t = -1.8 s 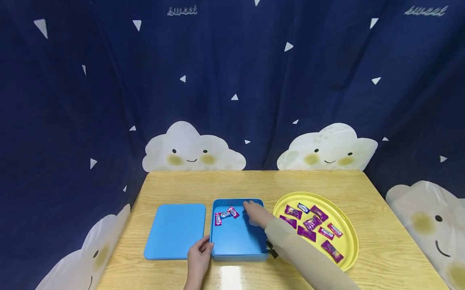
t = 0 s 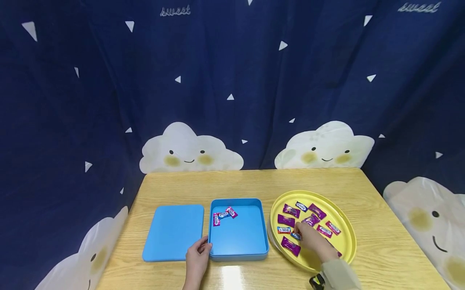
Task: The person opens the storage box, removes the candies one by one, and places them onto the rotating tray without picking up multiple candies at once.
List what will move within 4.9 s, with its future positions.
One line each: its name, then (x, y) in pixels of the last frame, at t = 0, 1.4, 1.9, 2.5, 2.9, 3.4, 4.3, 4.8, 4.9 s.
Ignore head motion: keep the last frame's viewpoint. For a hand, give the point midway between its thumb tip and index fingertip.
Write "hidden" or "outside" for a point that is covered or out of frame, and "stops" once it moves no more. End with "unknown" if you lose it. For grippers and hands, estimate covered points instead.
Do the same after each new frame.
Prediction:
pink wrapped candy: (232, 212) (232, 212) (232, 212) (232, 212) hidden hidden (232, 213) (239, 203) (245, 203)
right hand: (301, 239) (265, 203) (239, 201) (228, 210) (228, 211) (231, 213) (233, 216) (239, 206) (245, 205)

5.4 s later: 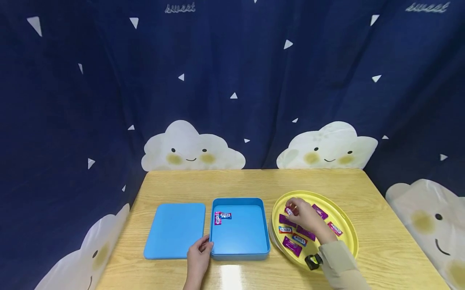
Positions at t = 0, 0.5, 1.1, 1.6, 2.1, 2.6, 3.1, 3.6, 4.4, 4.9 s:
pink wrapped candy: (290, 211) (312, 234) (320, 245) (320, 247) (320, 246) (322, 248) stops
right hand: (290, 211) (311, 234) (321, 248) (321, 248) (320, 242) (286, 203) (244, 200) (228, 210) (224, 214) (223, 213)

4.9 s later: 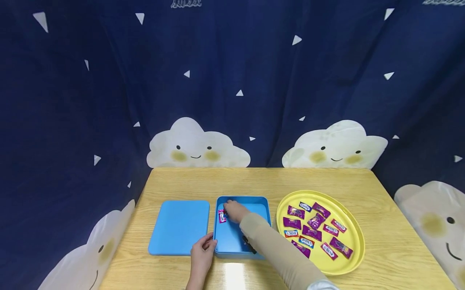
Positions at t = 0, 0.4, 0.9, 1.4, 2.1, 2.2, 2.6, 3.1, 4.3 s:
blue and red wrapped candy: (225, 212) (226, 213) (226, 210) (240, 208) (295, 222) (301, 226) (318, 243) (320, 250) (321, 254)
right hand: (227, 211) (229, 211) (229, 211) (243, 208) (295, 221) (301, 225) (319, 244) (324, 252) (315, 230)

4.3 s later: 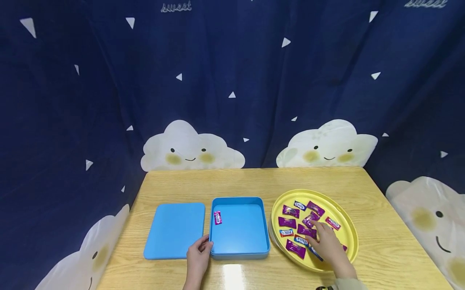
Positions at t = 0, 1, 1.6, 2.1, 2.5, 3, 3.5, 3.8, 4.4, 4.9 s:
pink wrapped candy: (217, 217) (217, 217) (217, 217) (216, 217) (215, 217) (215, 217) (216, 216) (219, 211) (251, 207) (293, 217)
right hand: (309, 228) (235, 205) (219, 213) (216, 216) (217, 215) (217, 217) (218, 219) (220, 215) (251, 209) (292, 218)

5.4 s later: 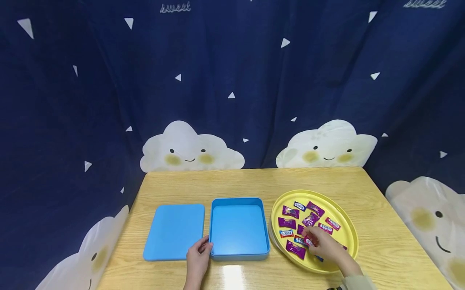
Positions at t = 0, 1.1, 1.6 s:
pink wrapped candy: (308, 241) (308, 257) (308, 258)
right hand: (307, 242) (309, 259) (308, 258)

